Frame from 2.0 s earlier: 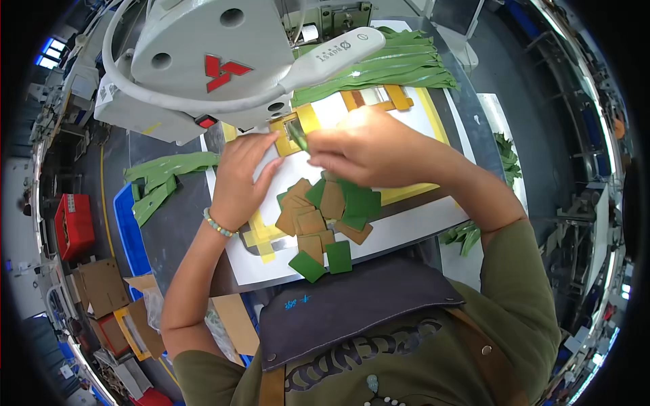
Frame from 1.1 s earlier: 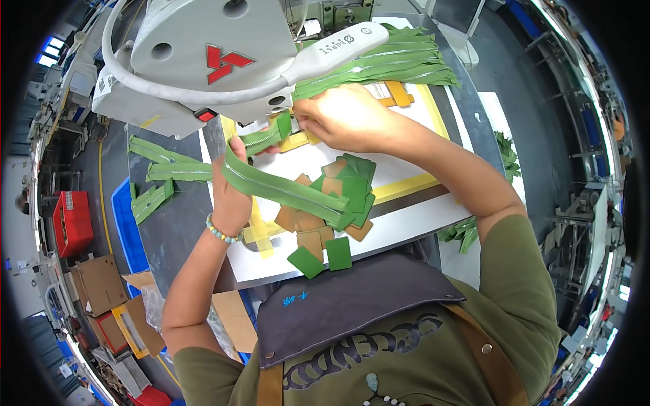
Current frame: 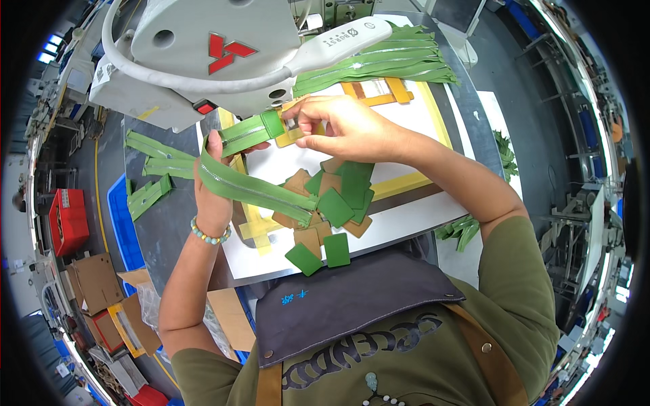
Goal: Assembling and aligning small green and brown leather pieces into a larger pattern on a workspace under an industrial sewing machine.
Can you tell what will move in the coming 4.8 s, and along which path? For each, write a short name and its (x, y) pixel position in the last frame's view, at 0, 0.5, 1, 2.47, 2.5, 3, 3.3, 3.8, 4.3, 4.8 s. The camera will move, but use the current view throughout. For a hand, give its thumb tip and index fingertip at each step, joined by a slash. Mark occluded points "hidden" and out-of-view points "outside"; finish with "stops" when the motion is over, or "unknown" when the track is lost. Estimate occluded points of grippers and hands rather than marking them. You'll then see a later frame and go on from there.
green zipper with end tabs: (223, 181) (148, 156) (163, 159) stops
green and brown leather tab: hidden hidden hidden hidden hidden (317, 167) (287, 180) (256, 160) (257, 158) (269, 139)
pile of green and brown leather pieces: (328, 199) (328, 199) (328, 199) (320, 194) (319, 193) (319, 188) (319, 188) (313, 192) (324, 188) (324, 188)
left hand: (208, 133)/(249, 128) (128, 153)/(145, 138) (98, 192)/(86, 200) (318, 222)/(312, 158) (319, 222)/(314, 158) (311, 193)/(301, 155) (281, 190)/(279, 177) (249, 167)/(245, 160) (249, 169)/(249, 154) (262, 163)/(268, 149)
right hand: (300, 145)/(310, 135) (320, 109)/(322, 111) (352, 136)/(353, 134) (348, 205)/(325, 179) (346, 208)/(324, 184) (335, 169)/(339, 160) (323, 140)/(319, 118) (328, 236)/(296, 183) (327, 144)/(335, 127) (315, 137)/(303, 125)

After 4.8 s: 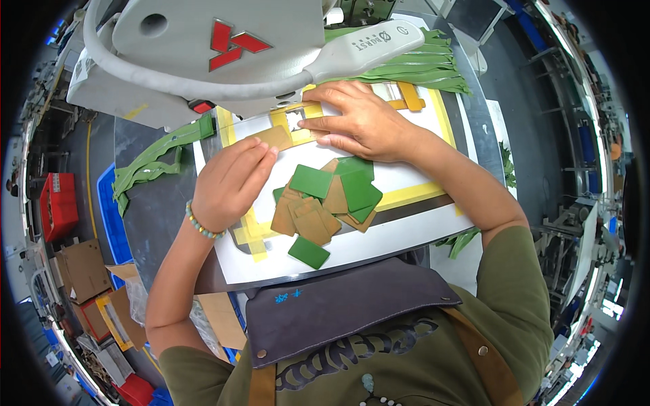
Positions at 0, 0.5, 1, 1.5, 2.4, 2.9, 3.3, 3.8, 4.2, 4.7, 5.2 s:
green zipper strip: hidden hidden hidden hidden hidden hidden (404, 74) (429, 15) (399, 95) (400, 97) (353, 109)
green and brown leather tab: (270, 140) (290, 120) (296, 118) (295, 119) (291, 117) (288, 121) (290, 121) (289, 121) (280, 116) hidden hidden
left hand: (261, 165)/(269, 151) (276, 148)/(287, 131) (281, 141)/(290, 130) (280, 144)/(287, 136) (274, 140)/(288, 115) (268, 143)/(275, 128) (263, 142)/(278, 125) (260, 142)/(274, 126) (266, 143)/(282, 127) (270, 148)/(289, 126) (273, 147)/(288, 125)
right hand: (321, 141)/(308, 126) (326, 131)/(319, 120) (323, 136)/(314, 121) (319, 143)/(305, 124) (305, 160)/(300, 134) (351, 78)/(350, 65) (345, 79)/(343, 74) (429, 18)/(438, 15) (321, 100)/(324, 99) (318, 99)/(323, 94) (332, 92)/(322, 84)

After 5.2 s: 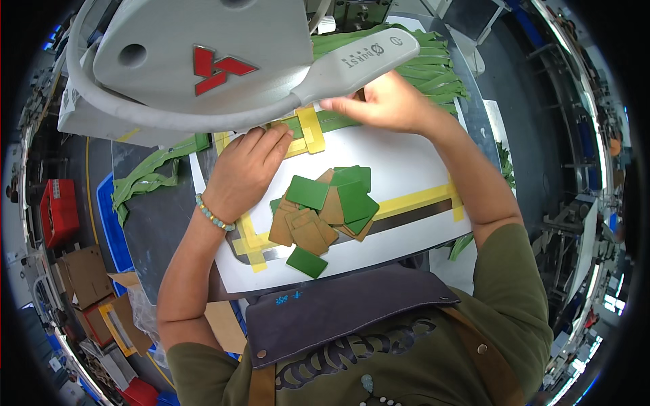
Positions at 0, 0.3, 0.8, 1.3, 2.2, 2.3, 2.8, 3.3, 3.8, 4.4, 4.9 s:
green zipper strip: (350, 118) (342, 119) (342, 119) (392, 104) (402, 102) (351, 116) (402, 102) (399, 103) (409, 98) (409, 95) (413, 93)
green and brown leather tab: hidden hidden hidden (279, 132) (297, 129) (299, 128) (299, 128) (296, 126) (297, 122) stops
left hand: (272, 156)/(286, 135) (272, 157)/(288, 139) (273, 155)/(289, 139) (264, 165)/(277, 145) (284, 167)/(290, 137) (286, 164)/(292, 136) (290, 161)/(295, 135) (280, 162)/(292, 139) (279, 159)/(299, 134) stops
right hand: (328, 102)/(318, 93) (345, 119)/(334, 113) (345, 117)/(336, 112) (326, 144)/(304, 137) (331, 132)/(316, 130) (340, 121)/(322, 118) (338, 138)/(317, 136) (334, 139)/(316, 135) (341, 136)/(320, 130) (348, 144)/(330, 133) (352, 141)/(331, 128)

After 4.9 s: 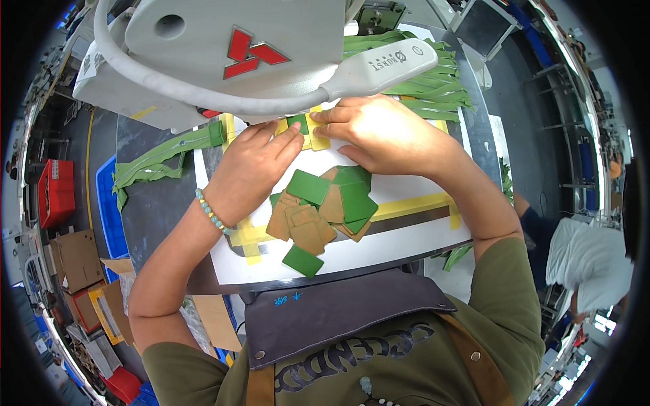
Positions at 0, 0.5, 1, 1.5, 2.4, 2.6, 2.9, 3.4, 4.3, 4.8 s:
green zipper strip: (410, 106) (412, 97) (403, 96) (409, 106) (260, 224) (257, 212) (239, 207) (215, 205) (165, 154) (165, 154)
green and brown leather tab: (298, 124) (297, 122) (296, 121) (296, 119) (277, 160) (286, 147) (289, 156) (265, 137) (212, 131) (212, 131)
green leather rectangle: (303, 261) (303, 261) (303, 261) (303, 261) (303, 261) (303, 261) (303, 261) (303, 261) (304, 276) (303, 244)
left hand: (277, 158)/(296, 137) (274, 146)/(291, 127) (245, 132)/(251, 120) (265, 144)/(267, 123) (267, 163)/(284, 147) (268, 162)/(283, 139) (253, 158)/(277, 148) (199, 143)/(246, 140) (105, 144)/(95, 137) (258, 188)/(262, 171)
right hand: (347, 148)/(328, 134) (342, 135)/(329, 121) (335, 134)/(328, 123) (336, 111)/(337, 99) (308, 164)/(297, 153) (314, 139)/(314, 129) (321, 164)/(332, 157) (309, 157)/(315, 141) (339, 280)/(299, 258) (339, 215)/(323, 198)

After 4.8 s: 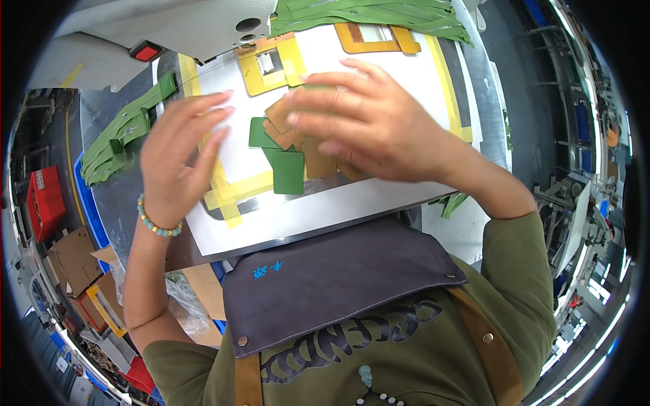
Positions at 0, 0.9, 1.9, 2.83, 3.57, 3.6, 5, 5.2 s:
green and brown leather tab: hidden (304, 99) (253, 71) (269, 61) (272, 63) (274, 62) (267, 62) (268, 62)
pile of green and brown leather pieces: (300, 140) (323, 146) stops
yellow jig with hinged flap: (271, 65) (271, 65) (272, 60) (280, 55) stops
left hand: (225, 135)/(226, 113) (276, 141)/(286, 114) (240, 105)/(253, 81) (253, 88)/(261, 75) (256, 89)/(260, 82) (256, 89)/(260, 82) (247, 86)/(251, 62) (249, 87)/(252, 68)
right hand: (325, 155)/(303, 134) (321, 90)/(304, 79) (300, 83)/(287, 68) (303, 80)/(287, 64) (302, 87)/(285, 70) (302, 87)/(285, 70) (320, 53)/(310, 31) (357, 8)/outside

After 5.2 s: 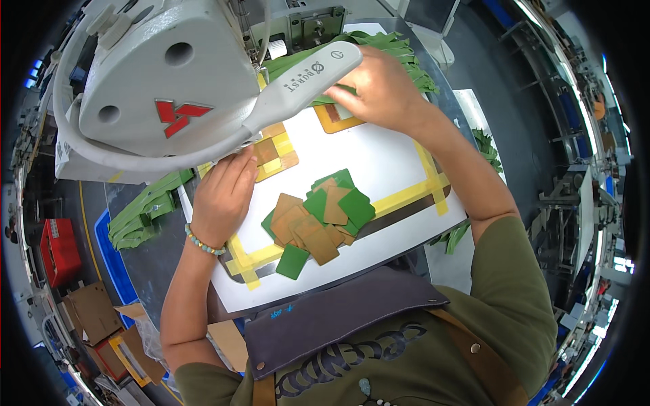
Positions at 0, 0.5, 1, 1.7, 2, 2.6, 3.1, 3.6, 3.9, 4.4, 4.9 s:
green zipper strip: (345, 89) (354, 74) (328, 121) (326, 128) (334, 119) (329, 124) (368, 107) (355, 111) stops
left hand: (252, 174)/(252, 158) (251, 173)/(253, 159) (251, 176)/(252, 162) (266, 182)/(264, 160) (266, 182)/(263, 161) (266, 183)/(261, 156) (268, 185)/(267, 160) (246, 182)/(244, 165) (256, 191)/(256, 160) (266, 184)/(266, 159) (270, 180)/(267, 155)
right hand: (326, 93)/(324, 83) (339, 61)/(331, 64) (315, 114)/(316, 117) (309, 122)/(309, 122) (371, 84)/(374, 79) (312, 104)/(297, 95) (318, 137)/(308, 134) (299, 179)/(275, 156) (298, 182)/(270, 158) (307, 150)/(294, 144) (304, 170)/(283, 159)

